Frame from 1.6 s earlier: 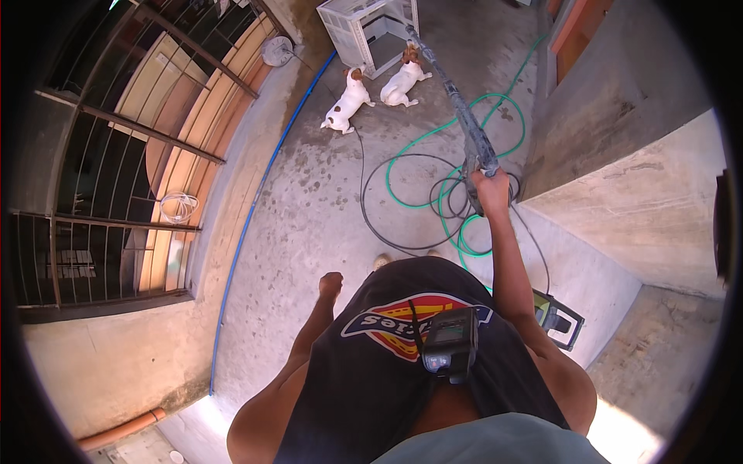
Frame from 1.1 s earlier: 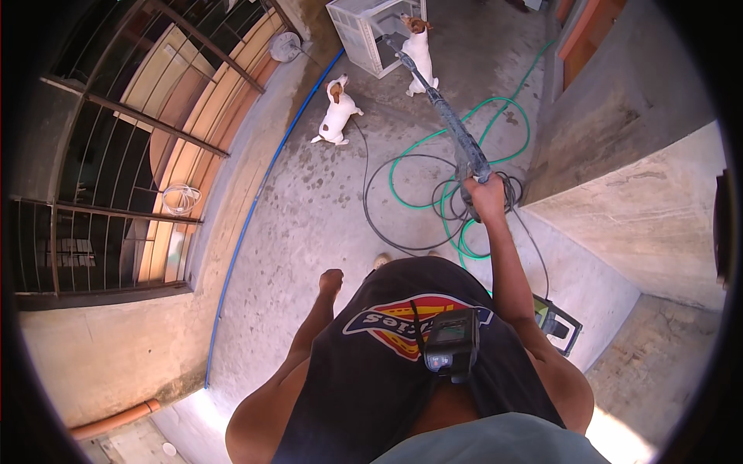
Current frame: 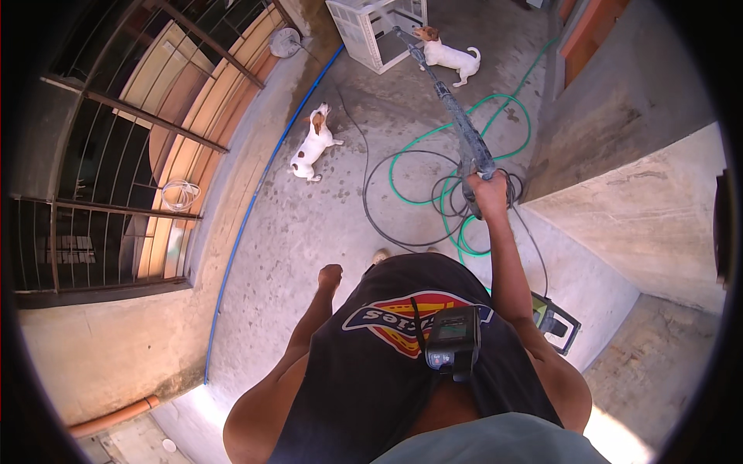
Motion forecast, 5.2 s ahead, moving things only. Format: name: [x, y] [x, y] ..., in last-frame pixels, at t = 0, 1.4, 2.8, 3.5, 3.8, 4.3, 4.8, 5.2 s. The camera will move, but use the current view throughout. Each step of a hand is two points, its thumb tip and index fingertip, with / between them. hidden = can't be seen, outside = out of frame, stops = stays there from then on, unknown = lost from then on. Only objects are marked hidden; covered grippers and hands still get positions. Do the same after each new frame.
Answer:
gray pressure washer spray gun: [462, 124] [479, 118] [480, 121] [487, 119] [482, 118] [480, 119] [478, 116] [475, 116]
right hand: [473, 175]/[474, 175] [486, 171]/[486, 170] [485, 173]/[485, 170] [493, 176]/[493, 173] [489, 177]/[490, 175] [489, 179]/[490, 178] [488, 175]/[488, 173] [485, 173]/[486, 171]

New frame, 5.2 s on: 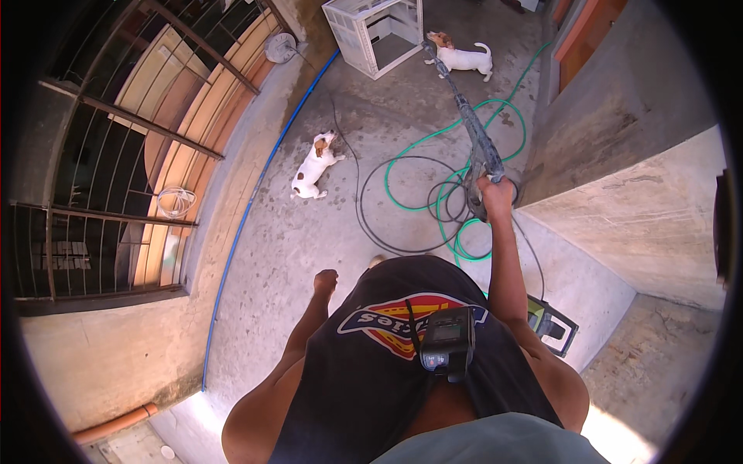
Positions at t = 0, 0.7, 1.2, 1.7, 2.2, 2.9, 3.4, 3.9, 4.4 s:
gray pressure washer spray gun: [472, 123] [477, 122] [478, 123] [476, 124] [478, 126] [483, 129] [481, 129] [478, 132] [467, 145]

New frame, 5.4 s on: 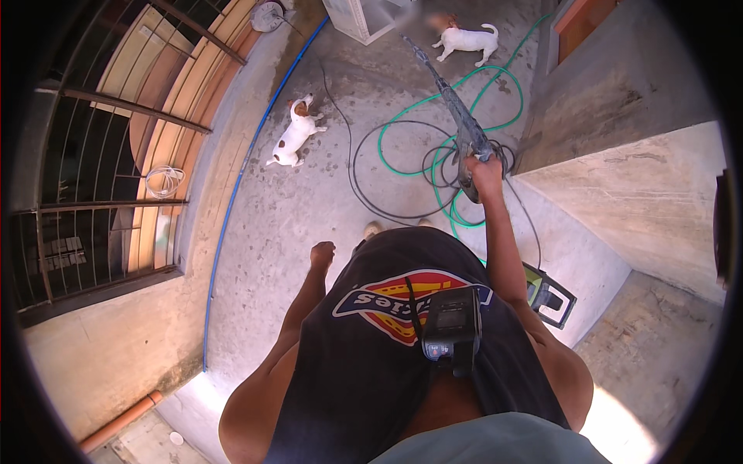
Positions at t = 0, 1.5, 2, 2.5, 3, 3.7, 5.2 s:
gray pressure washer spray gun: [459, 111] [453, 107] [454, 105] [455, 107] [460, 105] [462, 103] [438, 126]
right hand: [469, 159]/[471, 156] [463, 152]/[465, 150] [463, 150]/[466, 147] [463, 152]/[466, 149] [466, 148]/[469, 145] [467, 149]/[473, 146] [450, 170]/[452, 168]

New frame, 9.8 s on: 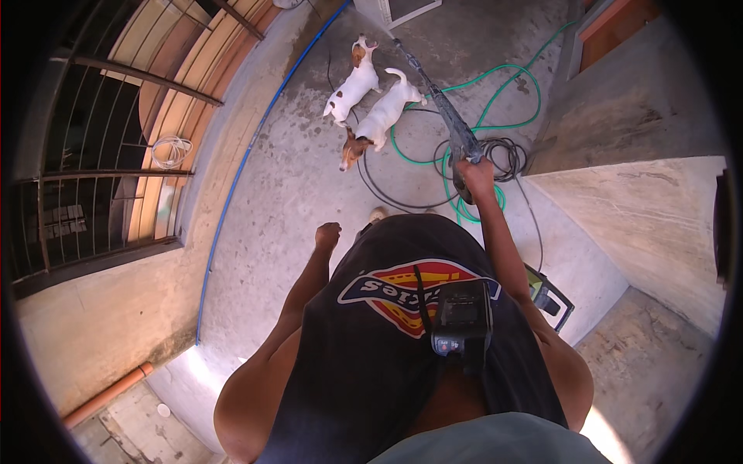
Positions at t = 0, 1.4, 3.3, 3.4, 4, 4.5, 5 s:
gray pressure washer spray gun: [450, 117] [456, 120] [493, 98] [494, 99] [485, 90] [469, 75] [427, 54]
left hand: [337, 226]/[340, 229] [342, 232]/[343, 231] [333, 223]/[335, 227] [333, 223]/[335, 226] [464, 123]/[458, 135] [497, 142]/[479, 137] [450, 113]/[444, 115]
right hand: [462, 162]/[465, 160] [468, 168]/[470, 164] [491, 152]/[491, 148] [490, 152]/[491, 148] [482, 144]/[484, 142] [467, 136]/[474, 142] [431, 118]/[442, 121]

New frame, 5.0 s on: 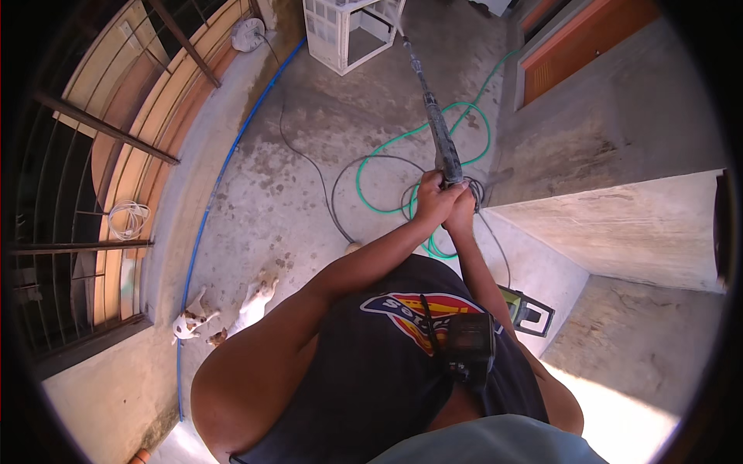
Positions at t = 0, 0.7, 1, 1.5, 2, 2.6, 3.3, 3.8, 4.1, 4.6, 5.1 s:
gray pressure washer spray gun: [437, 123] [444, 128] [453, 132] [453, 132] [453, 132] [454, 130] [453, 129] [453, 129] [454, 129] [450, 129] [444, 124]
left hand: [461, 182]/[452, 182] [470, 188]/[459, 188] [478, 195]/[465, 197] [472, 195]/[462, 197] [474, 194]/[463, 195] [475, 193]/[464, 195] [474, 191]/[462, 194] [475, 191]/[463, 193] [474, 191]/[462, 193] [474, 191]/[461, 192] [474, 186]/[459, 186]
right hand: [443, 187]/[450, 187] [450, 195]/[454, 197] [453, 198]/[456, 196] [451, 199]/[454, 197] [453, 197]/[457, 194] [453, 196]/[458, 191] [453, 195]/[457, 192] stops

